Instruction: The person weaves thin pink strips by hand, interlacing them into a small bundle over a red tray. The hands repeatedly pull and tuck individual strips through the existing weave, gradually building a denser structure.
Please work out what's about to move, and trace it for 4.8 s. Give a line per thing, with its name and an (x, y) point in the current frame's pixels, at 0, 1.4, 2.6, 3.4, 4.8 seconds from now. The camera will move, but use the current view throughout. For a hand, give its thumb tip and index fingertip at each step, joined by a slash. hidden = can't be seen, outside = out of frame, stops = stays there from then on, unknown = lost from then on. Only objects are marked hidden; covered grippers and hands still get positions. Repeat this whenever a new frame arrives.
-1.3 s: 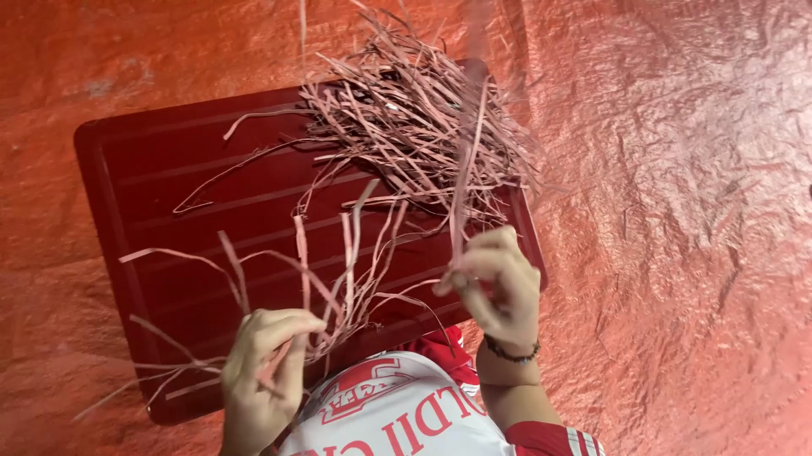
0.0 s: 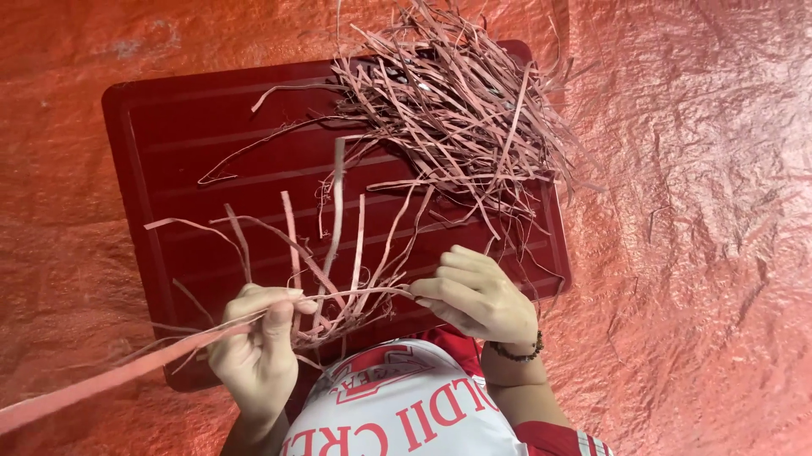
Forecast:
woven pink strip bundle: (324, 323) (333, 318) (372, 313) (362, 316) (358, 306)
long pink strip: (216, 334) (152, 340) (355, 289) hidden (408, 320)
left hand: (283, 302)/(292, 297) (324, 283)/(338, 269) (353, 275)/(366, 264) (351, 279)/(360, 277) (368, 270)/(372, 260)
right hand: (428, 297)/(414, 290) (398, 388)/(379, 381) outside outside/(805, 269) (432, 264)/(406, 260)

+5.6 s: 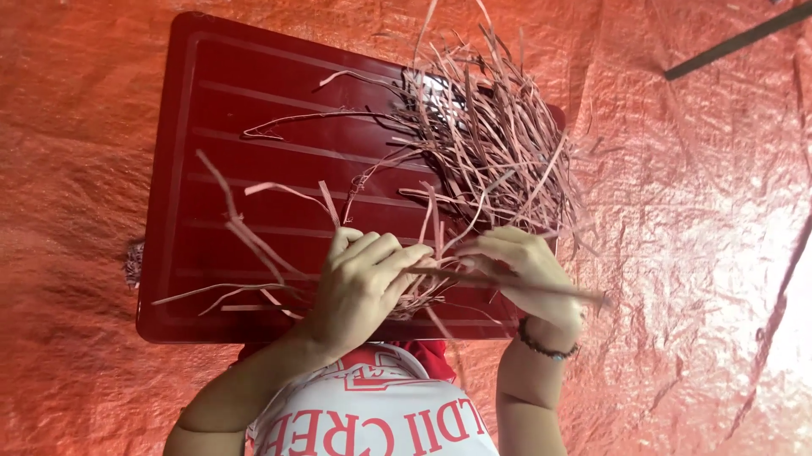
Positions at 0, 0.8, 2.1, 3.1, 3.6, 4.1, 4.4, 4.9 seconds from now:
woven pink strip bundle: (409, 294) (395, 298) (374, 309) (369, 312) (363, 303) stops
long pink strip: (488, 281) (481, 247) (483, 226) (433, 235) (403, 255) (447, 217) stops
left hand: (427, 262)/(429, 254) (436, 255)/(414, 264) (428, 245)/(418, 245) (430, 248)/(428, 239) (317, 280)/(314, 261) (348, 298)/(335, 262) (352, 290)/(341, 273) (375, 288)/(350, 247)
right hand: (463, 262)/(458, 258) (437, 278)/(438, 269) (384, 305)/(390, 270) (393, 279)/(394, 273) (394, 268)/(393, 271) (399, 270)/(399, 272) (398, 270)/(400, 272) (392, 272)/(395, 271)

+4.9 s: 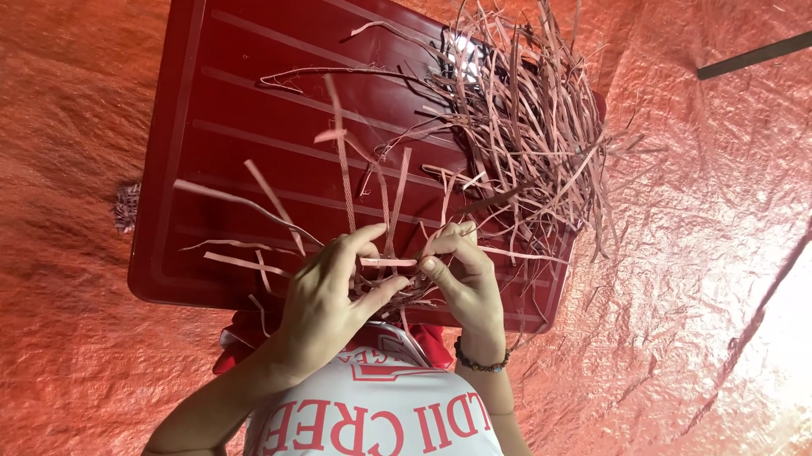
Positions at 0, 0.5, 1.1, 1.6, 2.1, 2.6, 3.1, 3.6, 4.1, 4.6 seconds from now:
woven pink strip bundle: (391, 291) (394, 290) (394, 289) (393, 290) (397, 289) (401, 292) (405, 296) (404, 291) (402, 286) (413, 287)
long pink strip: (482, 205) (499, 214) (498, 212) (498, 211) (501, 211) (507, 225) (524, 233) (455, 213) (446, 153) (415, 154)
left hand: (403, 276)/(383, 229) (393, 273)/(380, 225) (399, 268)/(403, 237) (387, 265)/(354, 213) (388, 262)/(369, 271) (390, 265)/(371, 278) (397, 272)/(370, 281) (402, 259)/(380, 254) (396, 255)/(387, 247) (410, 260)/(393, 247)

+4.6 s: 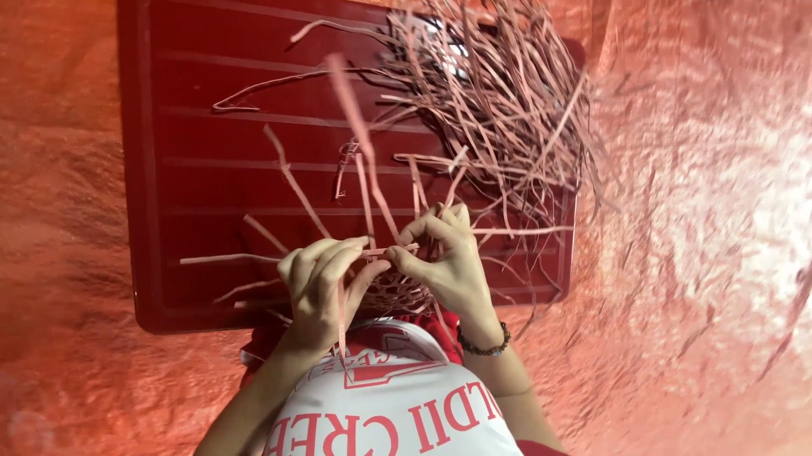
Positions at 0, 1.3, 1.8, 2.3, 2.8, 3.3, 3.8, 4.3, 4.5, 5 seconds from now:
woven pink strip bundle: (391, 286) (410, 277) (402, 270) (402, 273) (395, 262) (395, 259) (397, 253) (392, 259) (392, 260) (388, 268)
long pink strip: (368, 152) (372, 155) (371, 142) (373, 136) (358, 134) (359, 136) (363, 136) (369, 129) (367, 130) (353, 132)
left hand: (385, 260)/(360, 250) (420, 295)/(390, 248) (410, 286)/(382, 241) (412, 290)/(384, 244) (402, 276)/(375, 230) (403, 272)/(383, 224) (405, 267)/(382, 223) (386, 275)/(370, 228) (350, 250)/(367, 231) (356, 242)/(357, 234)
right hand: (386, 254)/(402, 243) (413, 248)/(422, 240) (437, 235)/(428, 228) (420, 240)/(424, 234) (411, 269)/(417, 221) (410, 262)/(417, 224) (409, 256)/(418, 217) (413, 255)/(423, 218) (412, 257)/(422, 220) (409, 266)/(417, 226)

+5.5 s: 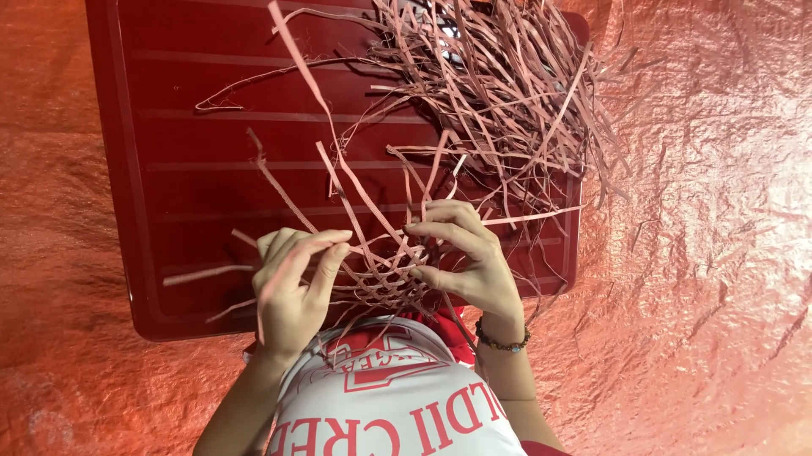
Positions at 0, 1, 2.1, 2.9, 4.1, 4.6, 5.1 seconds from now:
woven pink strip bundle: (381, 279) (380, 282) (383, 295) (375, 295) (408, 290) (399, 286) (396, 289)
long pink strip: (335, 139) (357, 137) (370, 151) (389, 143) (392, 162) (414, 163) (421, 184)
left hand: (343, 244)/(345, 242) (337, 254)/(360, 249) (364, 276)/(366, 263) (370, 258)/(368, 252) (387, 275)/(390, 271) (381, 251)/(371, 235) (413, 328)/(386, 264)
right hand: (405, 271)/(409, 232) (402, 277)/(410, 229) (379, 264)/(373, 256) (385, 280)/(386, 270) (396, 269)/(388, 262) (409, 265)/(400, 259) (405, 274)/(399, 253)

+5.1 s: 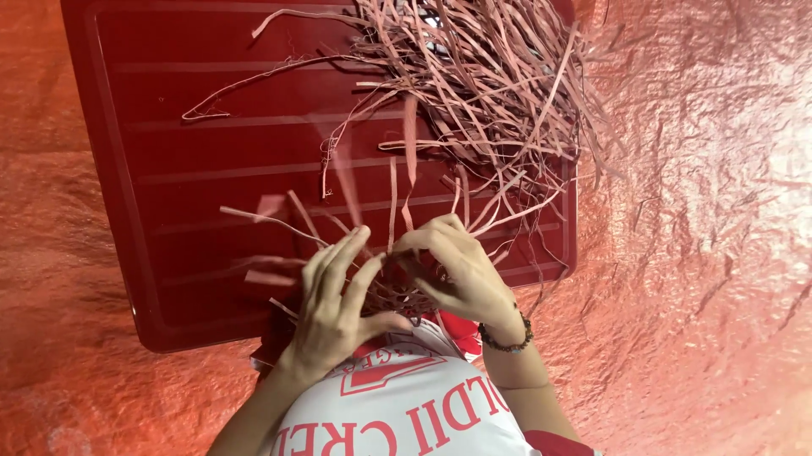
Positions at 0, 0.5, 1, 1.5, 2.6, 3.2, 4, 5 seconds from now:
woven pink strip bundle: (393, 285) (399, 276) (403, 273) (402, 271) (407, 273) (433, 269) (367, 256) (349, 257)
long pink strip: (411, 177) (412, 158) (408, 147) (396, 141) (392, 143) (416, 134) (266, 128) (307, 128)
left hand: (413, 322)/(381, 260) (403, 293)/(383, 252) (402, 286)/(395, 254) (402, 291)/(397, 239) (405, 280)/(406, 238) (432, 291)/(453, 283) (366, 273)/(352, 248) (338, 275)/(296, 256)
right hand: (401, 270)/(393, 248) (401, 312)/(420, 219) (406, 291)/(409, 257) (404, 291)/(413, 251) (406, 281)/(406, 249) (485, 315)/(489, 329) (389, 260)/(383, 243) (390, 262)/(384, 245)

